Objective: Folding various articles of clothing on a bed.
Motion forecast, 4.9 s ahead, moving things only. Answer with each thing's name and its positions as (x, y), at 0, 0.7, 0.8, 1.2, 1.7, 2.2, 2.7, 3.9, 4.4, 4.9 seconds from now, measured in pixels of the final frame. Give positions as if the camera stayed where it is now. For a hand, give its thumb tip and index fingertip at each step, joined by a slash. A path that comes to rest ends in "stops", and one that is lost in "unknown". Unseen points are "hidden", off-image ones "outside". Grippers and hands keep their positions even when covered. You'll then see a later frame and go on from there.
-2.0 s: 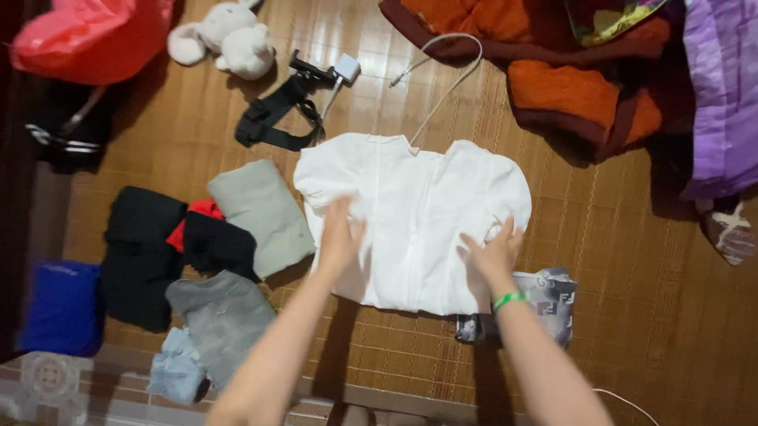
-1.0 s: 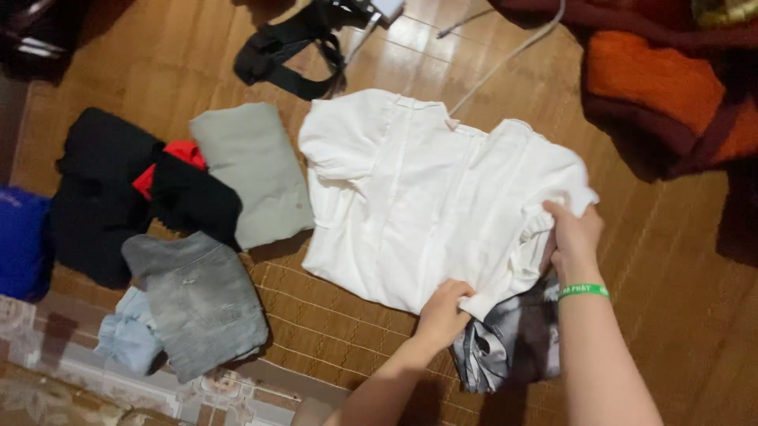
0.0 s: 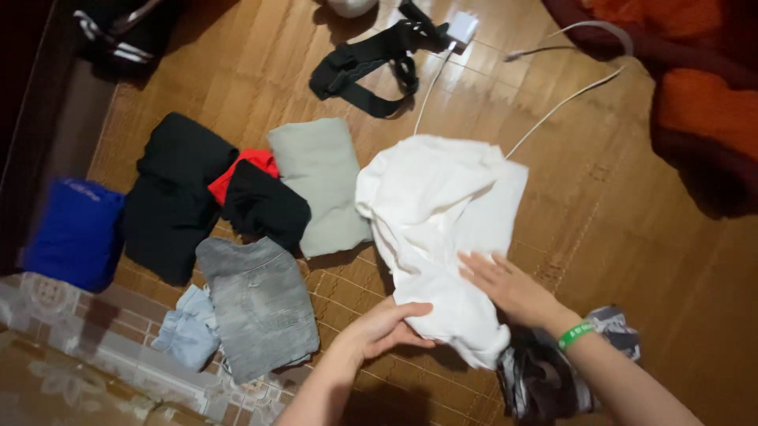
white blouse: (441, 237) (432, 211) (432, 211) (447, 243) (597, 326) (612, 295) (623, 312) (638, 311) stops
small black leggings: (265, 207) (265, 207) (265, 207) (265, 207) (265, 207) (265, 207) (265, 207) (425, 318) outside outside
left hand: (429, 303)/(436, 296) (432, 182)/(405, 149) (428, 191)/(393, 161) (428, 218)/(422, 213) (584, 337)/(547, 319) (619, 274)/(597, 252) (410, 242)/(375, 234) (346, 308)/(372, 273) outside outside
right hand: (496, 287)/(463, 263) (480, 215)/(505, 221) (481, 208)/(495, 214) (519, 265)/(522, 238) (672, 327)/(735, 312) (613, 305)/(662, 302) (592, 310)/(644, 315) (478, 345)/(467, 273) outside outside

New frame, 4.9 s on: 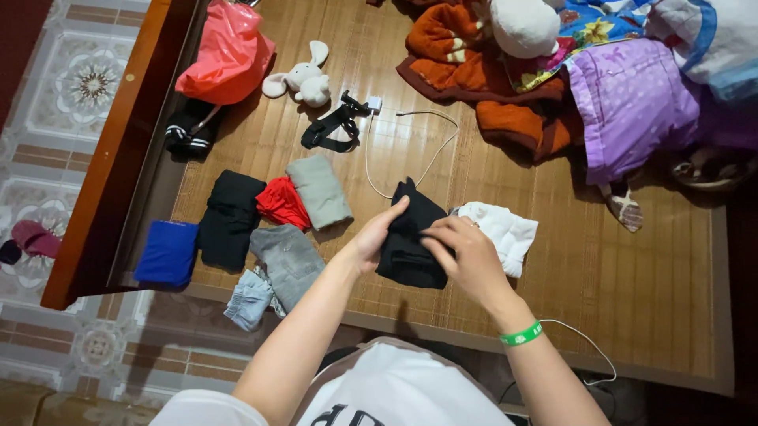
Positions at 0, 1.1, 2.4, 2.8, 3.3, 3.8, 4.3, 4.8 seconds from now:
small black leggings: (412, 243) (433, 227) (404, 226) (413, 218) (423, 220) (439, 219) (451, 213) (460, 222)
left hand: (403, 200)/(429, 219) (411, 206)/(407, 212) (404, 237)/(399, 222) (410, 220)/(411, 219) (425, 205)/(427, 203) (406, 199)/(417, 175) (433, 194)/(440, 178) (457, 215)/(459, 191)
right hand: (428, 243)/(431, 229) (455, 225)/(452, 214) (417, 248)/(413, 247) (413, 213)/(416, 212) (440, 197)/(437, 199) (470, 210)/(462, 189) (484, 206)/(477, 188) (483, 213)/(491, 193)

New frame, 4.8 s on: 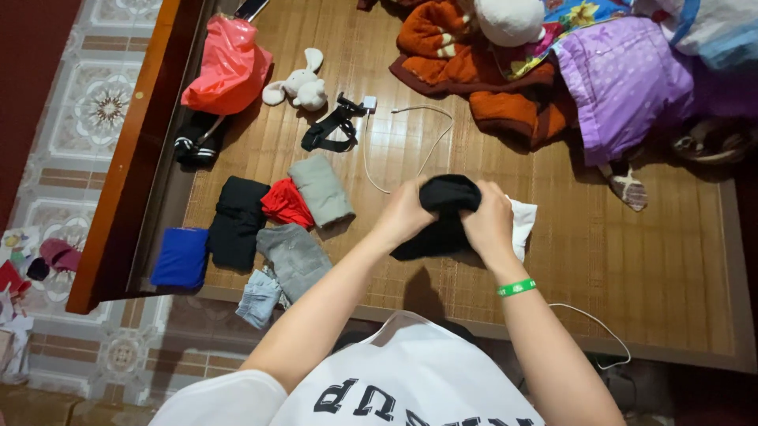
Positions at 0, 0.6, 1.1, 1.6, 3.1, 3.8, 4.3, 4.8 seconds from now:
small black leggings: (442, 217) (439, 218) (448, 229) (432, 220) (422, 217) (423, 204) (441, 205) (434, 208)
left hand: (435, 208)/(436, 186) (434, 213)/(428, 193) (441, 229)/(437, 208) (421, 205)/(415, 194) (421, 195)/(428, 204) (429, 193)/(427, 198) (354, 190)/(361, 173) (437, 213)/(439, 188)
right hand: (461, 206)/(467, 187) (456, 212)/(461, 196) (461, 218)/(464, 205) (432, 229)/(436, 209) (464, 192)/(459, 198) (449, 226)/(468, 187) (515, 194)/(504, 189) (453, 209)/(455, 187)

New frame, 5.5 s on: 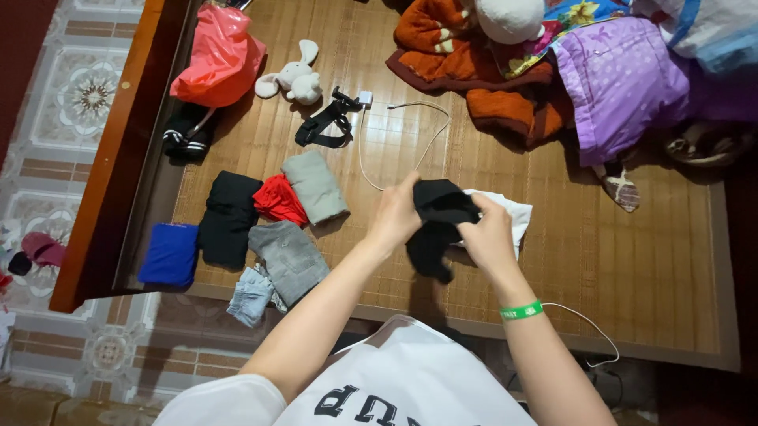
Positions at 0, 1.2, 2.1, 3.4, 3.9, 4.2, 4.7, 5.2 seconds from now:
small black leggings: (438, 221) (451, 241) (444, 226) (427, 224) (424, 223) (457, 217) (446, 246) (394, 257)
left hand: (426, 208)/(424, 185) (449, 233)/(451, 208) (428, 217)/(427, 200) (425, 239)/(449, 218) (428, 213)/(433, 199) (367, 201)/(370, 199) (358, 194)/(355, 191) (432, 219)/(421, 241)
right hand: (456, 219)/(453, 205) (473, 229)/(481, 217) (449, 236)/(448, 224) (434, 179)/(423, 194) (471, 201)/(469, 203) (619, 214)/(619, 213) (610, 233)/(588, 238) (436, 242)/(431, 234)

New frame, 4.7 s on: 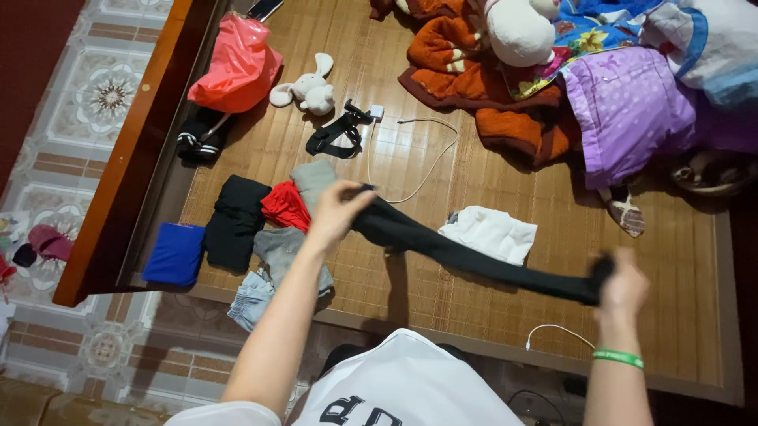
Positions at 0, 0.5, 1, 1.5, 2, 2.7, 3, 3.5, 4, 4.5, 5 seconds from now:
small black leggings: (456, 252) (408, 257) (471, 228) (446, 220) (450, 222) (432, 203) (422, 209) (428, 134) (405, 222) (399, 228) (399, 239)
left hand: (373, 196)/(370, 192) (448, 222)/(436, 243) (424, 212)/(435, 195) (423, 194)/(414, 193) (387, 200)/(370, 186) (433, 203)/(411, 184) (419, 184)/(434, 161) (405, 156)/(427, 134) (388, 272)/(396, 265) (383, 218)/(384, 210) (391, 267)/(392, 262)
right hand: (620, 248)/(597, 252) (450, 245)/(446, 237) (537, 193)/(526, 206) (527, 214)/(522, 211) (523, 221)/(551, 214) (450, 229)/(470, 171) (449, 187)/(450, 178) (455, 158)/(444, 141) (420, 273)/(414, 261) (397, 247)/(403, 229) (408, 266)/(406, 262)

